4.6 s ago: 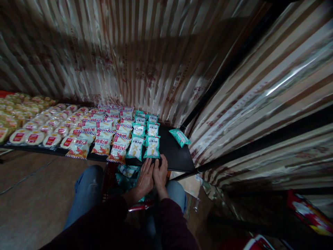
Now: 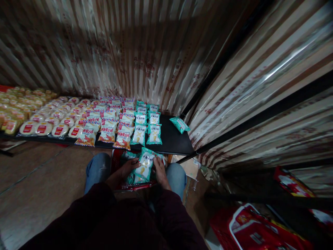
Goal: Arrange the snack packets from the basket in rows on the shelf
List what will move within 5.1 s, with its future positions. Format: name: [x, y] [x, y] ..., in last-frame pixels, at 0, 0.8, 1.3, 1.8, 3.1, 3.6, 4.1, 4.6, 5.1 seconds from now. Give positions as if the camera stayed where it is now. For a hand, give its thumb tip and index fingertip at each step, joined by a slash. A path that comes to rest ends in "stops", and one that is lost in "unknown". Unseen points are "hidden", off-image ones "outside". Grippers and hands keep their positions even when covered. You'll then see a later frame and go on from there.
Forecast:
teal and white snack packet: [145, 165] [154, 157] [156, 157] [157, 158] [151, 161] [151, 160] [157, 159] [164, 156] [168, 149]
left hand: [142, 165]/[144, 161] [149, 157]/[151, 155] [151, 157]/[148, 152] [151, 159]/[154, 157] [153, 164]/[154, 158] [153, 165]/[153, 157] [154, 160]/[156, 154] [157, 163]/[159, 154] [161, 156]/[163, 148]

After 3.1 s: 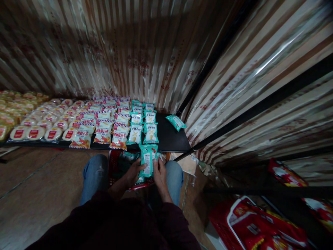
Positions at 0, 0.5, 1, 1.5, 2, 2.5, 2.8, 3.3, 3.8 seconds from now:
teal and white snack packet: [148, 160] [148, 159] [153, 158] [161, 154] [164, 147] [170, 140] [171, 132] [169, 117] [167, 114]
left hand: [149, 163]/[151, 157] [149, 164]/[150, 156] [150, 160]/[152, 153] [154, 162]/[156, 153] [157, 154]/[159, 147] [164, 147]/[165, 139] [166, 139]/[168, 130] [167, 123]/[166, 118] [167, 118]/[165, 114]
right hand: [155, 161]/[153, 156] [157, 161]/[158, 156] [159, 163]/[160, 156] [158, 162]/[164, 153] [165, 155]/[168, 147] unknown

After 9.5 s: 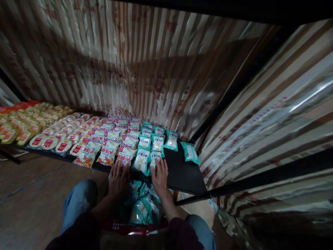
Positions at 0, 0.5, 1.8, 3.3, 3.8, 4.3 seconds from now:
left hand: [128, 173]/[130, 162] [130, 172]/[128, 160] [150, 171]/[152, 162] unknown
right hand: [153, 168]/[155, 159] [156, 171]/[158, 162] [161, 163]/[167, 155] [159, 203]/[156, 202] [163, 217]/[160, 214] [163, 202]/[163, 194]

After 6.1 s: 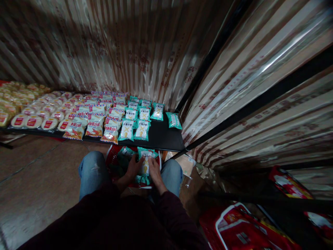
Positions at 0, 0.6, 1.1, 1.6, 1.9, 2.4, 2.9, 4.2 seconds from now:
teal and white snack packet: [146, 165] [145, 155] [152, 148] [152, 149] [149, 149] [148, 151] [148, 152] [156, 153]
left hand: [144, 156]/[142, 156] [139, 149]/[141, 152] [149, 154]/[150, 148] [150, 153]/[149, 148] [149, 152]/[150, 152] [147, 148]/[147, 151] unknown
right hand: [150, 157]/[146, 159] [151, 155]/[147, 153] [154, 150]/[153, 149] [158, 152]/[156, 146] [153, 155]/[153, 148] [150, 157]/[150, 151] [151, 159]/[154, 151] [150, 160]/[161, 150]

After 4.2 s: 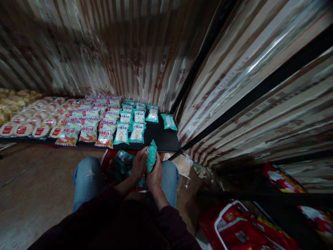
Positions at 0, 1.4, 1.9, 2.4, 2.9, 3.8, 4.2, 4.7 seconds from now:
teal and white snack packet: [151, 156] [156, 144] [158, 131] [157, 123] [156, 120] [155, 117] stops
left hand: [147, 152]/[150, 148] [149, 151]/[148, 145] [153, 141]/[152, 134] [154, 131]/[153, 126] [155, 128]/[153, 124] [155, 125]/[154, 121] stops
right hand: [146, 163]/[156, 152] [159, 148]/[160, 143] [162, 135]/[162, 131] [161, 126]/[161, 124] [160, 123]/[161, 120] [157, 120]/[158, 118] [155, 116]/[159, 115] [154, 113]/[157, 112]

